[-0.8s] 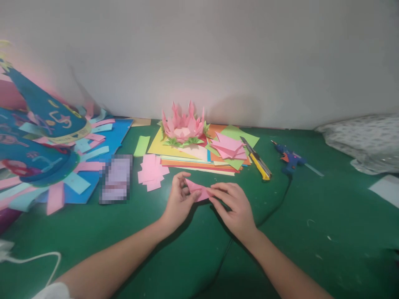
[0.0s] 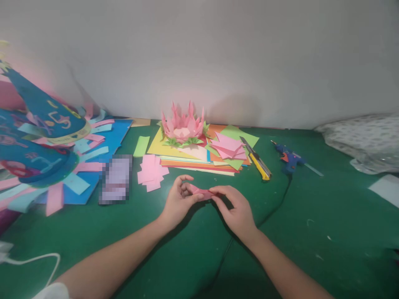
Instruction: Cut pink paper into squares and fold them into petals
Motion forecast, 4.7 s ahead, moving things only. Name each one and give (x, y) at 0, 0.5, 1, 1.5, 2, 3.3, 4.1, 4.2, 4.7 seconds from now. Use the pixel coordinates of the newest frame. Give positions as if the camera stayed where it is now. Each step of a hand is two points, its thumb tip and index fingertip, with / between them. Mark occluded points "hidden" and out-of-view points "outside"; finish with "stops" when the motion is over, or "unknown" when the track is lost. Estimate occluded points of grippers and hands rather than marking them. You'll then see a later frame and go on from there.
left hand: (203, 194)/(192, 181) (206, 197)/(195, 184) (201, 189)/(187, 179) (199, 191)/(200, 187) (200, 194)/(202, 188) (203, 200)/(207, 191) stops
right hand: (215, 195)/(209, 192) (217, 194)/(212, 196) (211, 197)/(212, 197) (210, 200)/(208, 200) (209, 200)/(207, 202) (207, 201)/(207, 203) (207, 200)/(207, 203) (207, 200)/(207, 203) (208, 199)/(210, 194)

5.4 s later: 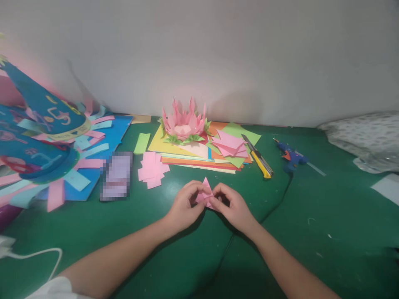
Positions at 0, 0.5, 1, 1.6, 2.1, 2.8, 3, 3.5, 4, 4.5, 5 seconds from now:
left hand: (206, 200)/(210, 195) (208, 197)/(206, 192) (209, 199)/(205, 190) (207, 195)/(204, 189) (207, 195)/(205, 189) (208, 195)/(204, 187) (209, 200)/(209, 193) (201, 185)/(211, 205) (207, 189)/(209, 189) (210, 194)/(207, 192) (207, 190)/(202, 184)
right hand: (210, 197)/(213, 200) (210, 196)/(214, 201) (210, 200)/(220, 209) (207, 200)/(219, 210) (209, 199)/(214, 213) (210, 204)/(212, 203) (209, 198)/(210, 199) (218, 193)/(211, 193) (212, 198)/(207, 194) (213, 196)/(214, 187) (220, 187)/(216, 184)

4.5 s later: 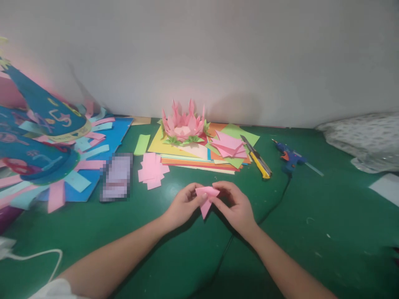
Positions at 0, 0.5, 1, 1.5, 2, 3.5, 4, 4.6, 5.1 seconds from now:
left hand: (209, 194)/(207, 192) (206, 191)/(201, 184) (206, 191)/(203, 190) (205, 194)/(204, 185) (205, 194)/(204, 193) (206, 193)/(204, 192) (206, 196)/(206, 194) (206, 194)/(207, 194) (206, 195)/(204, 190)
right hand: (212, 196)/(213, 187) (219, 187)/(215, 184) (218, 188)/(215, 185) (219, 190)/(213, 187) (217, 195)/(212, 193) (216, 193)/(209, 192) (216, 192)/(211, 192) (213, 193)/(210, 194) (211, 195)/(208, 194)

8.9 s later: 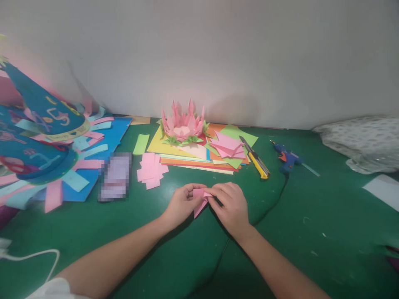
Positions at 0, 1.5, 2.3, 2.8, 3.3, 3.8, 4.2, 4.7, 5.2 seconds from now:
left hand: (207, 196)/(206, 189) (207, 196)/(204, 184) (203, 189)/(200, 182) (209, 194)/(202, 191) (207, 192)/(203, 192) (207, 195)/(201, 193) (207, 195)/(200, 192) (208, 197)/(202, 195) (205, 191)/(197, 192)

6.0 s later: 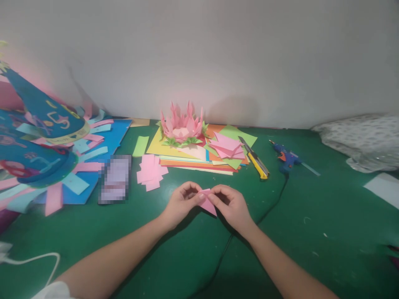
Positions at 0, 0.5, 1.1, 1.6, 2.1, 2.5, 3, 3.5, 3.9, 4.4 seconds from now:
folded pink paper: (207, 202) (207, 211) (201, 192) (198, 187) (198, 187) (198, 186) (199, 184) (197, 185) (194, 187) (196, 188)
left hand: (206, 194)/(200, 194) (207, 196)/(201, 199) (198, 186)/(198, 185) (195, 185)/(196, 183) (197, 187)/(198, 182) (171, 168)/(166, 161) (168, 168)/(156, 155) (194, 181)/(188, 176) (194, 181)/(187, 180) (197, 190)/(198, 185)
right hand: (209, 194)/(210, 199) (207, 194)/(208, 200) (206, 200)/(211, 190) (207, 198)/(208, 195) (207, 197)/(208, 199) (211, 194)/(210, 196) (212, 192)/(212, 194) (210, 194)/(209, 196) (206, 197)/(205, 197) (205, 196)/(203, 197)

